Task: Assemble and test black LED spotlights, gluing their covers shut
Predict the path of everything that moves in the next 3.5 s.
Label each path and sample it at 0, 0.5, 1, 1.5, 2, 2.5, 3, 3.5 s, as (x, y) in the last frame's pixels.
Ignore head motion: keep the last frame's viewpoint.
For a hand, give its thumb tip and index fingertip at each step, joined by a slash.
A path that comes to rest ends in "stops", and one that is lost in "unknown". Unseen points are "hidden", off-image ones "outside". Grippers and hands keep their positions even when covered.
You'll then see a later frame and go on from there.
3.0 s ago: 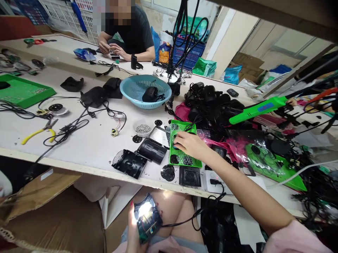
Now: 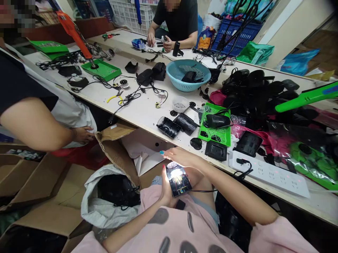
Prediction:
open black LED spotlight with cord: (178, 180) (177, 178) (177, 178) (177, 177) (177, 178) (177, 177) (177, 179) (185, 177)
right hand: (161, 152)/(166, 160) (190, 204)/(203, 223) (184, 186)/(189, 199) (184, 185)/(190, 198) (184, 185)/(189, 198) (181, 185)/(188, 201) (187, 163)/(187, 169) (185, 158)/(185, 161)

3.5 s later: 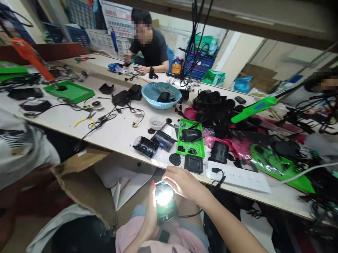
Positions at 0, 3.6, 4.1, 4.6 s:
black LED spotlight body with cord: hidden (305, 192) (257, 186) (159, 164)
black spotlight cover with bracket: hidden (307, 190) (257, 182) (158, 161)
right hand: (165, 180)/(165, 183) (304, 199)/(331, 197) (254, 196)/(279, 192) (200, 204)/(200, 186)

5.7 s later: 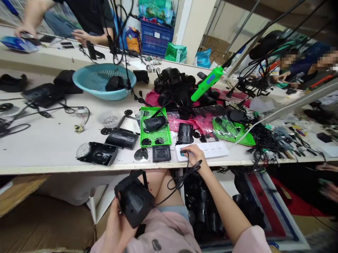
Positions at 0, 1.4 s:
black LED spotlight body with cord: (135, 200) (137, 210)
black spotlight cover with bracket: (136, 195) (136, 206)
left hand: (119, 196)/(129, 187) (118, 209)/(134, 200)

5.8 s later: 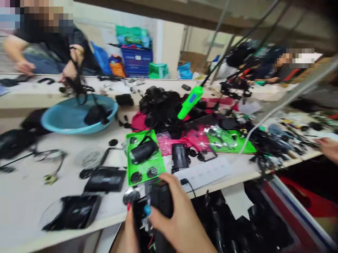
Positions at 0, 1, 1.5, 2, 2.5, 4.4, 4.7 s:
black LED spotlight body with cord: hidden (142, 234) (145, 245) (149, 248) (153, 252) (136, 228) (123, 240)
black spotlight cover with bracket: (161, 207) (152, 174) (152, 174) (152, 174) (152, 174) (161, 172) (168, 169)
right hand: (151, 210)/(158, 177) (150, 209)/(149, 212) (155, 205)/(153, 211) (150, 203)/(144, 197) (138, 198)/(144, 215) (166, 183)/(161, 160) (170, 181)/(158, 157)

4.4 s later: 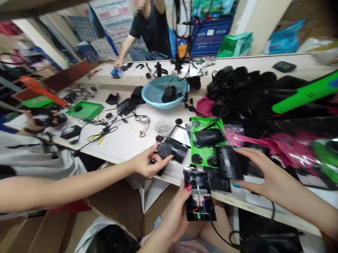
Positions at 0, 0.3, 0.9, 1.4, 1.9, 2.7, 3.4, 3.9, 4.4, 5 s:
black LED spotlight body with cord: (199, 196) (193, 198) (191, 195) (202, 193) (205, 192) (208, 201) (202, 199) stops
black spotlight cover with bracket: (229, 163) (232, 163) (227, 162) (256, 186) (236, 204) (214, 201) (203, 198) stops
left hand: (166, 172)/(166, 167) (186, 191)/(189, 176) (184, 188)/(191, 181) (191, 183)/(200, 184) (195, 181)/(205, 184) (195, 181)/(207, 176) (213, 207)/(200, 177) (211, 205)/(201, 177) (210, 204)/(204, 180) (210, 203)/(200, 175)
right hand: (236, 177)/(234, 151) (232, 176)/(225, 146) (229, 178)/(223, 144) (256, 223)/(261, 163) (240, 244)/(237, 175) (219, 229)/(210, 177) (218, 222)/(197, 183) (215, 221)/(197, 185) (217, 222)/(198, 183) (211, 220)/(195, 183)

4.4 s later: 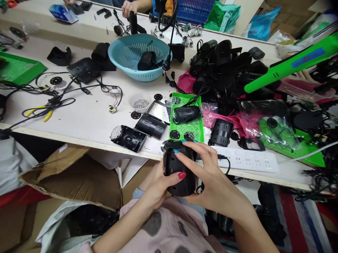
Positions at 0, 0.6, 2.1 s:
black LED spotlight body with cord: (178, 169) (177, 168) (168, 155)
black spotlight cover with bracket: (180, 168) (178, 167) (168, 153)
left hand: (185, 172)/(180, 152) (185, 170)/(177, 148) (164, 148)/(166, 144)
right hand: (189, 184)/(175, 155) (184, 184)/(172, 155) (192, 174)/(187, 181)

